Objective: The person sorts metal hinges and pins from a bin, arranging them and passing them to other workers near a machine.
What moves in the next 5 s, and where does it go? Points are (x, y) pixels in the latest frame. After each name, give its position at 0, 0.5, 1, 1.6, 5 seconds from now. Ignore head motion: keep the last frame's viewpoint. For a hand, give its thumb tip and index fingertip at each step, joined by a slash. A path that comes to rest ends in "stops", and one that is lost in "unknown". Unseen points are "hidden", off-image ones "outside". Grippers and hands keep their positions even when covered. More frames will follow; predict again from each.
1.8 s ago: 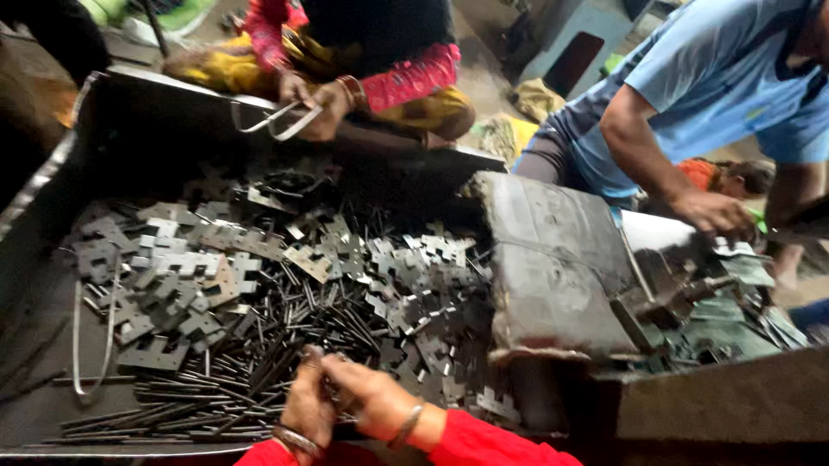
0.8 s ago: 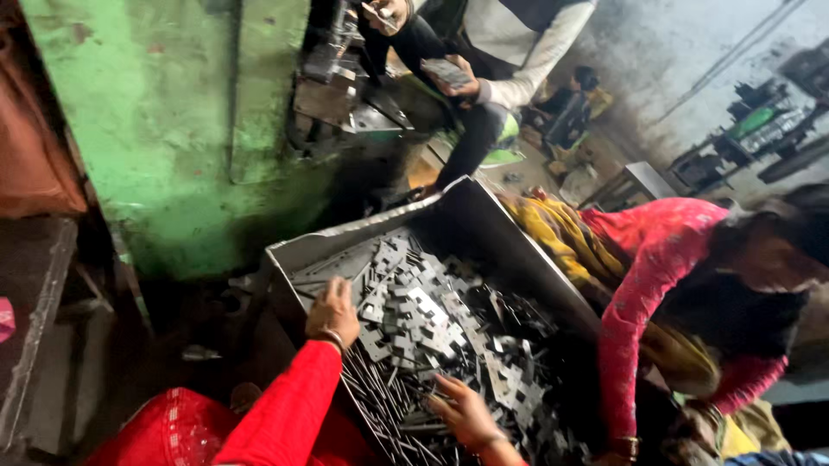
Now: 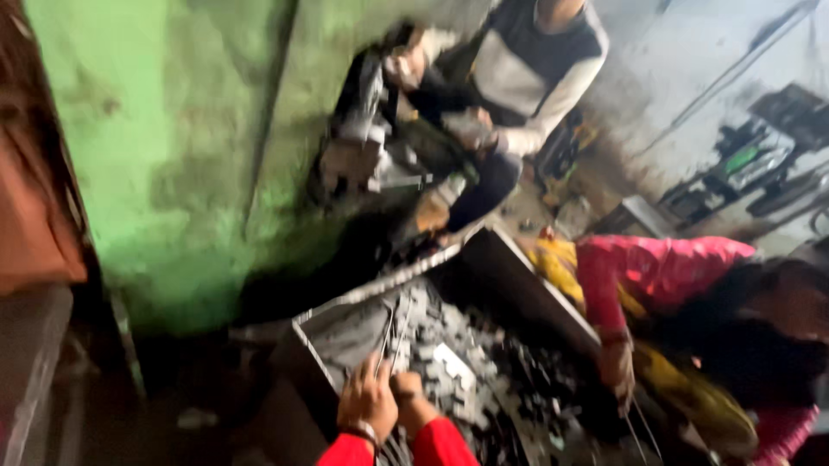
U-shaped metal rod: (395, 330) (464, 317) (421, 311) (509, 451) hidden
right hand: (383, 390)/(378, 385) (456, 364)/(462, 339) (434, 350)/(446, 319) outside/(544, 457) outside

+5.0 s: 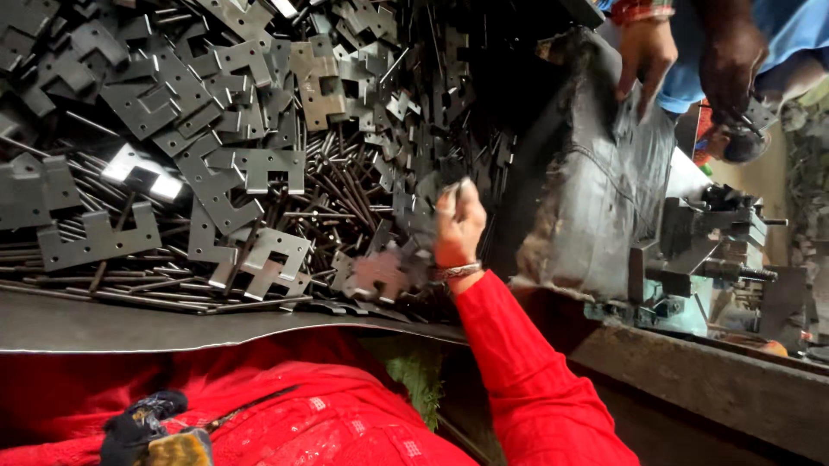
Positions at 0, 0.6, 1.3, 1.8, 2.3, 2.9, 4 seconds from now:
notched steel hinge leaf: hidden hidden hidden (201, 170) (183, 171) (116, 216) (343, 235)
notched steel hinge leaf: hidden hidden hidden hidden (349, 221) (379, 216) (342, 241)
right hand: (443, 194)/(443, 201) (445, 229)/(451, 219) (83, 201)/outside (374, 219)/(370, 166) (347, 232)/(352, 204) (381, 209)/(382, 200) (371, 244)/(372, 214)

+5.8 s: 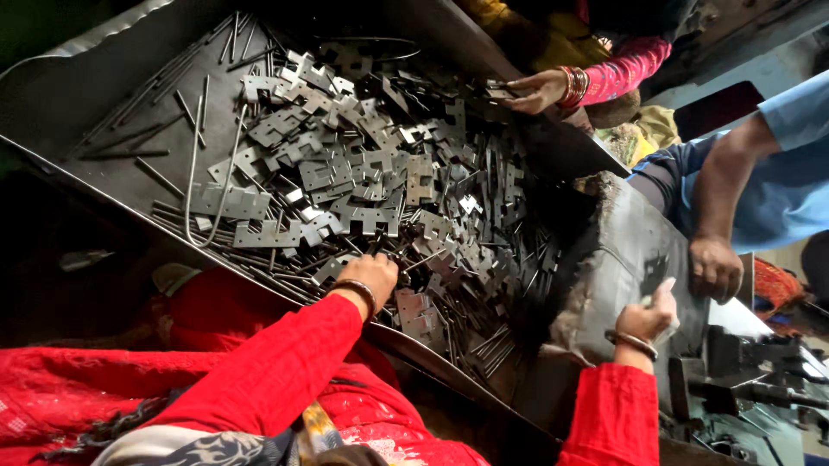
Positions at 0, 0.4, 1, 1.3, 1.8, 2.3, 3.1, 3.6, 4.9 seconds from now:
notched steel hinge leaf: (654, 278) (632, 300) hidden hidden hidden hidden hidden hidden hidden
notched steel hinge leaf: (654, 278) (632, 300) hidden hidden hidden hidden hidden hidden hidden
notched steel hinge leaf: hidden hidden (435, 289) (458, 261) (471, 262) (630, 298) (629, 297) hidden hidden
notched steel hinge leaf: hidden hidden (366, 272) (339, 266) (471, 262) (630, 298) (629, 297) hidden hidden
notched steel hinge leaf: hidden hidden hidden hidden hidden hidden (368, 279) (363, 273) (645, 323)
notched steel hinge leaf: hidden hidden hidden hidden hidden hidden (433, 297) (415, 257) (645, 323)
left hand: (388, 291)/(389, 271) (359, 234)/(363, 229) (355, 268)/(360, 259) (347, 225)/(356, 227) (407, 294)/(395, 273) (365, 281)/(365, 268) (349, 293)/(345, 283) (358, 239)/(379, 243) (363, 235)/(359, 232)
right hand: (635, 296)/(656, 274) (441, 295)/(449, 270) (455, 292)/(465, 282) (467, 289)/(468, 262) (490, 289)/(485, 265) (584, 286)/(589, 270) (448, 310)/(445, 285) (423, 279)/(430, 243) (445, 286)/(450, 258)

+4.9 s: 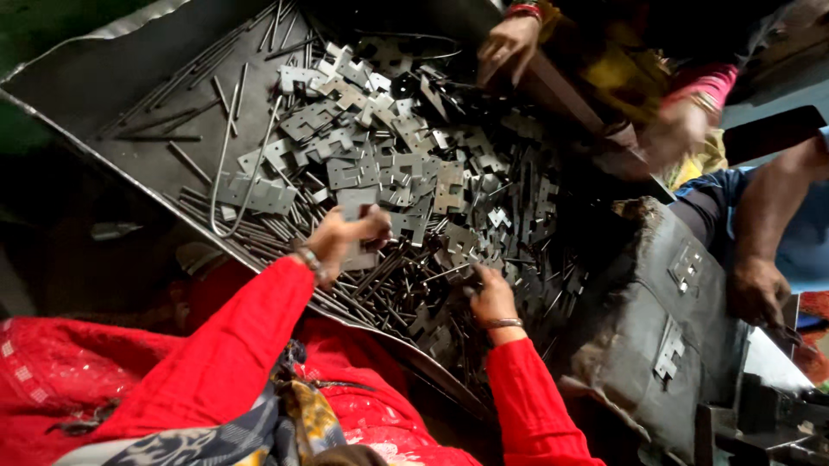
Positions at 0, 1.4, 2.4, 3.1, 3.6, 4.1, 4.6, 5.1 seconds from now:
notched steel hinge leaf: (359, 227) (494, 293) (676, 349) (676, 349) hidden hidden hidden hidden
notched steel hinge leaf: hidden hidden (408, 237) (464, 296) (431, 260) (489, 282) (682, 351) (694, 366)
notched steel hinge leaf: hidden hidden hidden (385, 229) (410, 279) (489, 282) (682, 351) (694, 366)
notched steel hinge leaf: hidden hidden hidden hidden hidden hidden (391, 259) (395, 230)
left hand: (392, 231)/(388, 227) (385, 267)/(363, 244) (393, 250)/(397, 238) (373, 268)/(374, 247) (398, 244)/(424, 253) (380, 218)/(385, 208) (363, 285)/(360, 269) (384, 262)/(396, 220)
right hand: (467, 291)/(474, 263) (503, 309)/(498, 278) (481, 298)/(491, 274) (459, 302)/(467, 289) (433, 272)/(450, 230) (485, 305)/(487, 274) (654, 364)/(688, 353) (505, 301)/(514, 274)

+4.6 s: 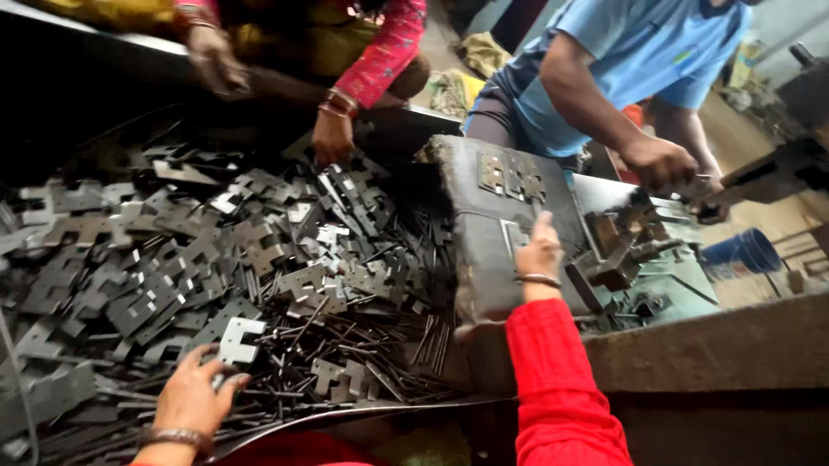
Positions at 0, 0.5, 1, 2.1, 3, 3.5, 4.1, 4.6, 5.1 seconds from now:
notched steel hinge leaf: (534, 217) (531, 236) (531, 236) hidden hidden hidden hidden hidden hidden
notched steel hinge leaf: (534, 217) (531, 236) (531, 236) hidden hidden hidden hidden hidden hidden
notched steel hinge leaf: (241, 340) (174, 345) (317, 313) (346, 290) (515, 219) (501, 234) stops
notched steel hinge leaf: hidden hidden hidden hidden hidden (238, 314) (81, 374) (186, 379) (342, 288)
notched steel hinge leaf: hidden hidden hidden hidden hidden hidden (246, 366) (262, 308) (342, 288)
left hand: (244, 376)/(229, 364) (216, 363)/(201, 313) (251, 347)/(239, 334) (244, 352)/(245, 330) (245, 327)/(232, 295) (235, 333)/(233, 318) (72, 338)/(88, 306) (157, 332)/(189, 327) (243, 344)/(223, 322)
right hand: (527, 238)/(542, 212) (378, 287)/(369, 260) (326, 326)/(332, 291) (371, 303)/(361, 277) (525, 234)/(528, 212) (328, 315)/(317, 277) (277, 348)/(245, 349) (282, 325)/(260, 309) (369, 297)/(360, 271)

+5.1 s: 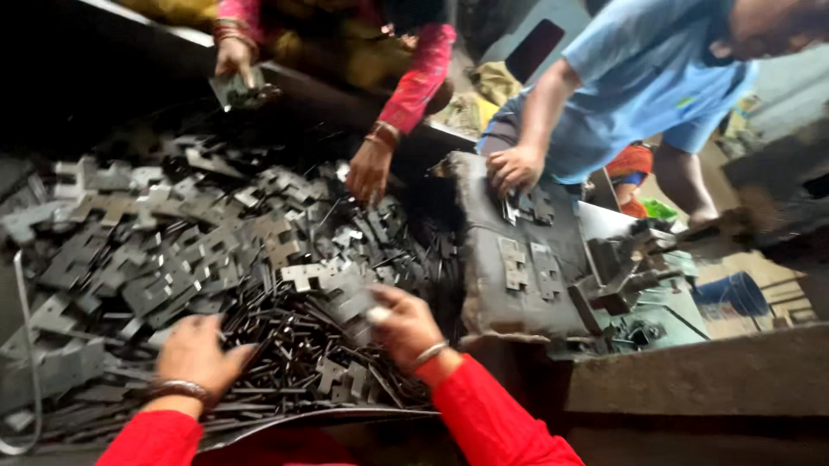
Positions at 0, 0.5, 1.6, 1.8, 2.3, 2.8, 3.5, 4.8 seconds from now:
notched steel hinge leaf: (352, 300) (560, 262) (543, 268) (543, 268) (543, 268) hidden hidden hidden
notched steel hinge leaf: (352, 300) (560, 262) (543, 268) (543, 268) (543, 268) hidden hidden hidden
notched steel hinge leaf: hidden hidden (360, 280) (367, 284) (278, 340) (365, 300) (550, 263) hidden
notched steel hinge leaf: hidden hidden hidden (271, 339) (263, 327) (365, 300) (550, 263) hidden
notched steel hinge leaf: hidden hidden hidden hidden hidden hidden (242, 341) (184, 326)
left hand: (246, 347)/(229, 324) (197, 345)/(200, 342) (263, 340)/(258, 336) (254, 351)/(253, 338) (258, 305)/(287, 316) (178, 297)/(175, 255) (267, 398)/(271, 372) (153, 308)/(151, 290)
right hand: (377, 311)/(370, 285) (565, 266)/(567, 258) (368, 295)/(362, 282) (375, 272)/(368, 262) (283, 354)/(264, 321) (381, 305)/(372, 284) (534, 271)/(542, 246) (393, 311)/(389, 299)

